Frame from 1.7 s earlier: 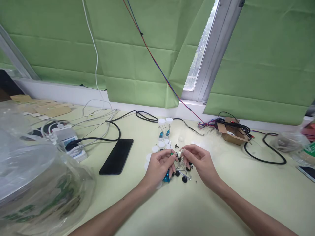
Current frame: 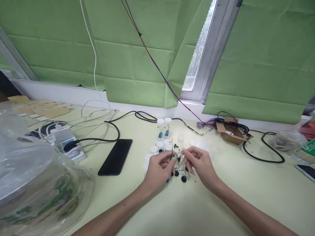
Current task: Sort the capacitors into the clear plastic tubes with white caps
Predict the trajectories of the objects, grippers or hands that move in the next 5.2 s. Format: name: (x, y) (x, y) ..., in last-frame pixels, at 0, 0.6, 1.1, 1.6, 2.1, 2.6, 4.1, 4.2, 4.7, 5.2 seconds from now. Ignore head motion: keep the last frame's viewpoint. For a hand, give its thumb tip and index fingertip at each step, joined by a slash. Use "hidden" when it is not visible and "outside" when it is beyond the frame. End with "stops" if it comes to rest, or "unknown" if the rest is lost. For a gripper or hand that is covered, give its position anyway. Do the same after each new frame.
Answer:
left hand: (178, 157)/(178, 157) (178, 157)/(178, 158) (177, 155)/(177, 156) (177, 160)/(180, 160) (175, 152)/(175, 157) (176, 154)/(176, 156) (171, 148)/(171, 148) (172, 148)/(170, 147) (173, 149)/(170, 150) (171, 149)/(168, 145)
right hand: (183, 149)/(185, 159) (183, 148)/(185, 157) (183, 150)/(186, 159) (182, 150)/(192, 160) (181, 151)/(181, 153) (182, 151)/(186, 160) (184, 154)/(185, 162) (181, 158)/(182, 167) (180, 169)/(183, 176) (181, 169)/(184, 174)

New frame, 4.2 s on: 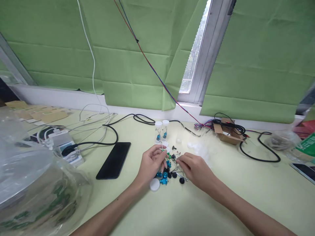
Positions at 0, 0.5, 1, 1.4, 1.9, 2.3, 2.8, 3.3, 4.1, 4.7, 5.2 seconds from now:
small black capacitor with wire leads: hidden hidden hidden (173, 157) (173, 157) (172, 157) (172, 157) (173, 156) (169, 154) (167, 154) (166, 155)
left hand: (169, 150)/(168, 149) (170, 151)/(168, 152) (169, 151)/(165, 148) (169, 153)/(169, 149) (170, 153)/(169, 155) (171, 154)/(170, 156) (171, 156)/(173, 157) (172, 156)/(173, 157) (165, 148)/(168, 151) (164, 146)/(165, 151) (164, 148)/(164, 151)
right hand: (178, 160)/(180, 169) (178, 171)/(181, 178) (179, 171)/(182, 176) (179, 161)/(178, 163) (177, 155)/(174, 155) (175, 155)/(174, 157) (175, 155)/(173, 157) (176, 153)/(174, 155) (171, 149)/(172, 152) (170, 156)/(165, 154) (169, 159)/(166, 157)

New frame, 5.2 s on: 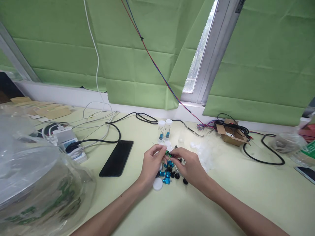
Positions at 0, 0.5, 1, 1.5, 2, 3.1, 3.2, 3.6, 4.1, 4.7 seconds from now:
left hand: (167, 147)/(167, 150) (168, 148)/(167, 150) (169, 148)/(167, 151) (173, 151)/(173, 152) (172, 150)/(171, 156) (173, 151)/(173, 155) (173, 151)/(172, 155) (170, 148)/(168, 152) stops
right hand: (172, 158)/(170, 156) (174, 156)/(169, 154) (173, 155)/(171, 152) (175, 149)/(176, 155) (176, 148)/(177, 155) (174, 148)/(180, 169) (174, 147)/(179, 168) (172, 155)/(172, 153) (172, 151)/(179, 162) (173, 150)/(174, 157)

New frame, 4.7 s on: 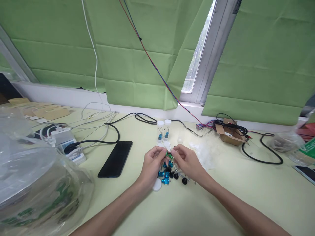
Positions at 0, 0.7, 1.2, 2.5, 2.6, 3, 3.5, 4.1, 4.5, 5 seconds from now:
small green capacitor with wire leads: (169, 155) (171, 157) (168, 156) (174, 158) (174, 159) (171, 156) (174, 160) (171, 156) (173, 158) (175, 156)
small black capacitor with wire leads: hidden (173, 157) (172, 156) (177, 160) (177, 160) (175, 157) (178, 161) (176, 158) (177, 160) (177, 157)
left hand: (169, 149)/(168, 153) (172, 152)/(170, 156) (171, 150)/(169, 155) (178, 156)/(178, 160) (179, 157)/(178, 160) (176, 154)/(175, 158) (180, 159)/(178, 162) (177, 156)/(175, 157) stops
right hand: (172, 151)/(173, 157) (173, 151)/(179, 164) (173, 158)/(173, 157) (180, 157)/(180, 167) (181, 158)/(181, 169) (177, 160)/(176, 158) (182, 158)/(183, 171) (178, 160)/(177, 162) (181, 157)/(182, 169) (178, 161)/(177, 160)

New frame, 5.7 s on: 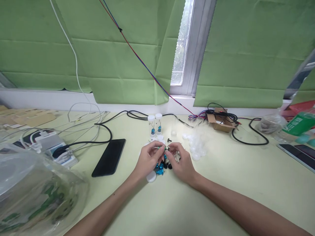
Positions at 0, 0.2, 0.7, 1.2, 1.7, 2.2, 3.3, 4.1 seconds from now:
left hand: (168, 147)/(166, 149) (168, 148)/(167, 150) (169, 148)/(167, 151) (167, 148)/(167, 149) (172, 153)/(171, 150) (167, 147)/(167, 147) (168, 148)/(167, 148) (170, 149)/(168, 148)
right hand: (169, 151)/(168, 148) (169, 152)/(168, 151) (172, 149)/(170, 156) (169, 150)/(168, 153) (174, 147)/(175, 159) (170, 151)/(169, 147) (169, 151)/(168, 149) (172, 149)/(170, 153)

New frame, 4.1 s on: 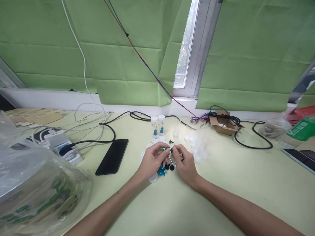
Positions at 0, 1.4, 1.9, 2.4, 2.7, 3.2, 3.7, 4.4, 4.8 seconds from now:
left hand: (172, 150)/(171, 149) (170, 148)/(169, 148) (173, 153)/(172, 152) (169, 148)/(169, 148) (171, 150)/(171, 150) (171, 149)/(170, 148) (167, 144)/(170, 148) stops
right hand: (174, 149)/(172, 154) (172, 152)/(170, 150) (175, 149)/(176, 159) (172, 152)/(170, 149) (173, 151)/(172, 157) (173, 150)/(171, 153) (171, 151)/(170, 154) (171, 152)/(170, 148) (171, 152)/(169, 154)

